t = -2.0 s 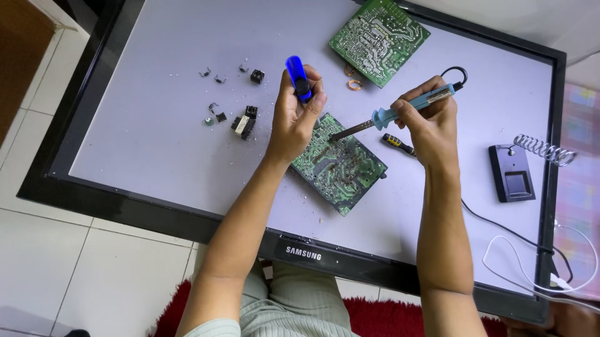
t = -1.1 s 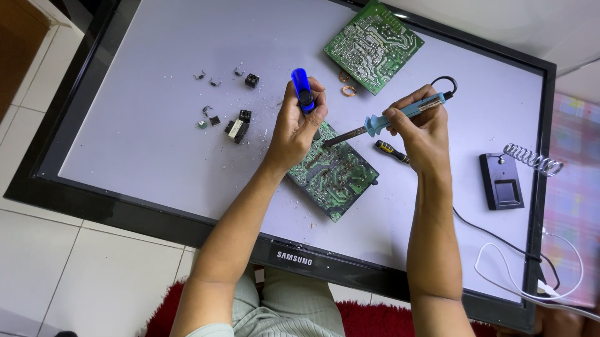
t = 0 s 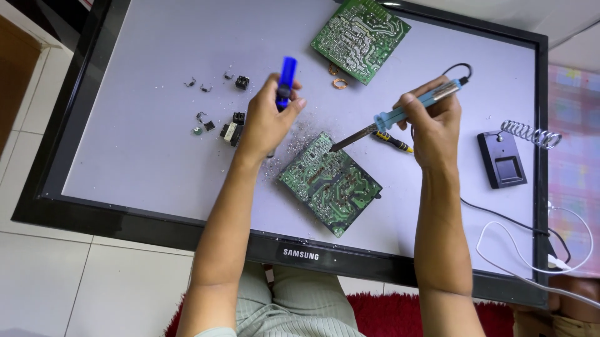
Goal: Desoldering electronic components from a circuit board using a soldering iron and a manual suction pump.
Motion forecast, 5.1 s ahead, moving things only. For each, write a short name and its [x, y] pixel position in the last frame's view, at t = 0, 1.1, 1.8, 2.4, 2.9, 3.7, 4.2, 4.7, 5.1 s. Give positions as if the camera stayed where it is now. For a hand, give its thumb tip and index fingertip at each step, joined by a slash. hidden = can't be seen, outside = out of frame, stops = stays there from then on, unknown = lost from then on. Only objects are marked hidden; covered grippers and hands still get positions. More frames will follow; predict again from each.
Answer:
light blue soldering iron: [396, 116] [424, 118] [394, 129] [383, 136] [370, 148] stops
blue desoldering suction pump: [282, 101] [291, 122] [250, 92] [271, 101] [246, 113] [253, 101] [260, 105] [272, 109] [279, 113]
green circuit board with dark patches: [330, 184] [323, 175] [320, 163] stops
left hand: [301, 100]/[297, 89] [303, 132]/[303, 136] [270, 82]/[257, 68] [283, 96]/[271, 81] [220, 88]/[256, 111] [274, 96]/[260, 77] [279, 100]/[267, 90] [290, 106]/[279, 96] [296, 110]/[287, 102]
right hand: [403, 96]/[412, 94] [456, 122]/[440, 116] [434, 122]/[408, 125] [392, 130]/[399, 125] [379, 135]/[389, 139] [384, 132]/[396, 138] [377, 141]/[391, 145] [385, 131]/[396, 140] [378, 138]/[393, 144]

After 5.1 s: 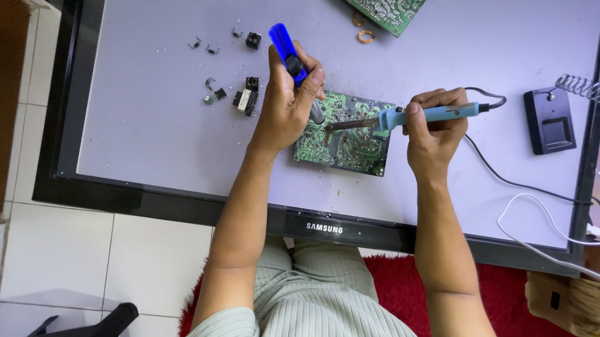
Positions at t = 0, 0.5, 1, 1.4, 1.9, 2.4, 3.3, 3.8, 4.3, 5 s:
light blue soldering iron: [401, 117] [401, 115] [414, 112] [410, 113] [408, 110] [398, 111] [398, 113] [396, 115] [399, 112] [403, 113]
blue desoldering suction pump: [300, 77] [305, 79] [318, 86] [319, 87] [275, 82] [287, 72] [280, 69] [294, 74] [304, 78] [322, 86]
left hand: [319, 73]/[308, 63] [325, 78]/[315, 66] [338, 84]/[331, 72] [340, 88]/[333, 78] [263, 58]/[289, 85] [293, 62]/[308, 72] [303, 69]/[286, 48] [314, 72]/[304, 60] [325, 78]/[314, 65] [341, 87]/[336, 79]
right hand: [412, 102]/[428, 108] [412, 104]/[426, 103] [430, 99]/[442, 101] [425, 99]/[438, 97] [424, 98]/[436, 99] [414, 99]/[423, 100] [409, 102]/[421, 102] [409, 109]/[422, 104] [411, 104]/[423, 101] [415, 103]/[430, 98]

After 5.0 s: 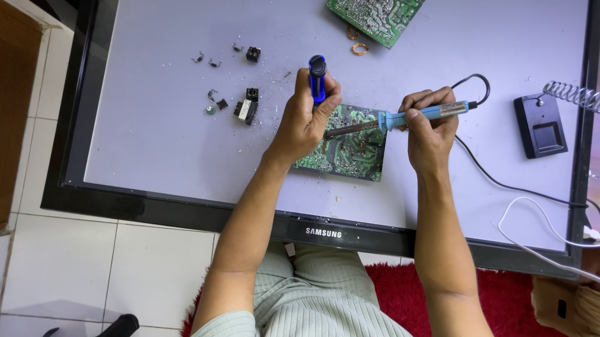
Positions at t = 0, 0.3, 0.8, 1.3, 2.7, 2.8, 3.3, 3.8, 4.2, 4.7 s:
blue desoldering suction pump: [318, 95] [277, 82] [273, 93] [284, 80] [290, 86] [290, 86] [302, 91] [309, 93] [285, 88] [286, 95]
left hand: [336, 96]/[331, 88] [297, 76]/[290, 70] [266, 72]/[283, 100] [290, 73]/[303, 73] [311, 83]/[302, 66] [312, 83]/[303, 66] [324, 91]/[317, 75] [332, 90]/[325, 81] [288, 75]/[300, 84] [279, 74]/[298, 106]
right hand: [408, 110]/[422, 105] [398, 113]/[410, 109] [399, 112]/[411, 109] [396, 115]/[408, 112] [400, 116]/[410, 110] [400, 115]/[410, 110] [418, 111]/[429, 107] [414, 108]/[429, 104] [415, 107]/[429, 102] [401, 111]/[413, 104]

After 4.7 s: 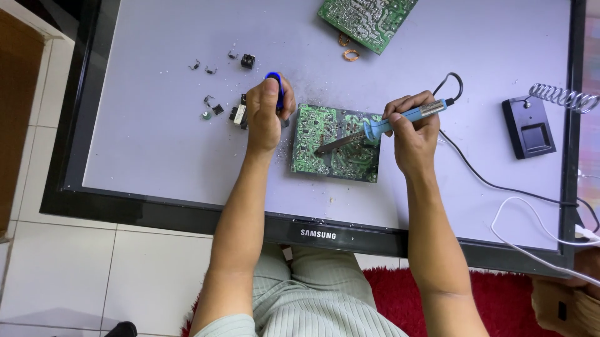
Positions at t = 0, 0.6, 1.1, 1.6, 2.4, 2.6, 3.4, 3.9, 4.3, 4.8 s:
light blue soldering iron: [383, 126] [384, 126] [384, 126] [377, 132] [377, 128] [377, 126] [393, 121] stops
blue desoldering suction pump: [278, 99] [288, 89] [274, 84] [264, 84] [286, 95] [298, 100] [300, 114] [317, 123] [269, 91] [279, 100]
left hand: [271, 79]/[290, 110] [292, 81]/[303, 81] [275, 76]/[289, 75] [282, 77]/[267, 55] [308, 94]/[301, 74] [319, 103]/[314, 87] [319, 114]/[315, 102] [334, 127]/[333, 114] [285, 81]/[281, 79] [273, 80]/[292, 109]
right hand: [391, 113]/[403, 107] [395, 120]/[404, 110] [396, 118]/[405, 109] [387, 121]/[395, 113] [385, 114]/[399, 110] [386, 110]/[400, 108] [408, 97]/[415, 103] [408, 96]/[416, 102] [420, 93]/[425, 100] [416, 96]/[421, 101]

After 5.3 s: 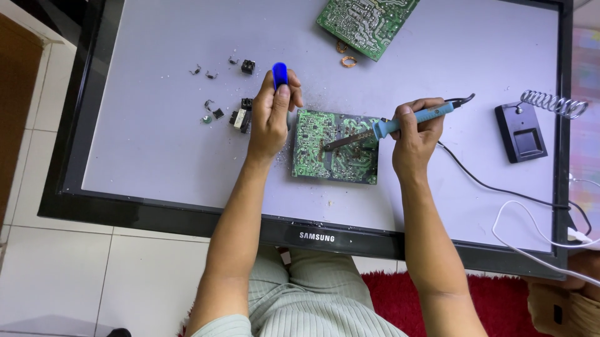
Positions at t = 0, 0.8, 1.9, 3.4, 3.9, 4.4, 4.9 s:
blue desoldering suction pump: [281, 95] [287, 100] [272, 93] [275, 98] [280, 99] [293, 86] [286, 97]
left hand: [285, 84]/[301, 88] [293, 91]/[307, 93] [289, 87]/[277, 69] [292, 91]/[280, 76] [298, 92]/[287, 81] [314, 82]/[304, 68] [306, 93]/[293, 75]
right hand: [406, 104]/[414, 108] [407, 102]/[418, 102] [398, 106]/[407, 108] [394, 115]/[410, 106] [392, 119]/[406, 111] [393, 124]/[404, 114] [404, 104]/[416, 101]

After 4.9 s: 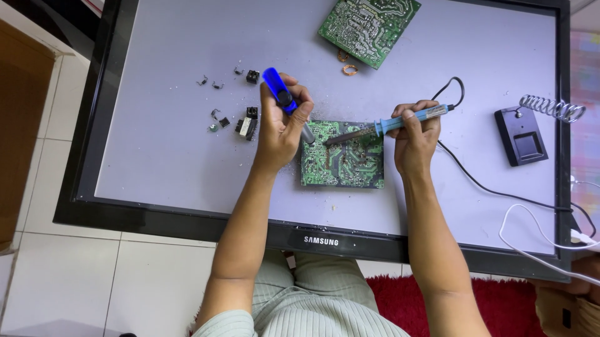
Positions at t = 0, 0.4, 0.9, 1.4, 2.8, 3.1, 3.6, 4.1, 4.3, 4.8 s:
light blue soldering iron: [391, 124] [392, 124] [392, 120] [401, 115] [359, 101] stops
blue desoldering suction pump: [290, 106] [305, 112] [303, 111] [277, 114] [266, 99] [273, 100] stops
left hand: [309, 101]/[296, 85] [326, 110]/[317, 101] [323, 109]/[317, 102] [262, 98]/[289, 120] [281, 91]/[268, 78] [286, 93]/[272, 82] stops
right hand: [405, 110]/[417, 107] [409, 108]/[419, 108] [410, 107]/[419, 106] [418, 99]/[429, 95] [361, 87]/[377, 75] [361, 87]/[379, 74] [359, 89]/[375, 76] stops

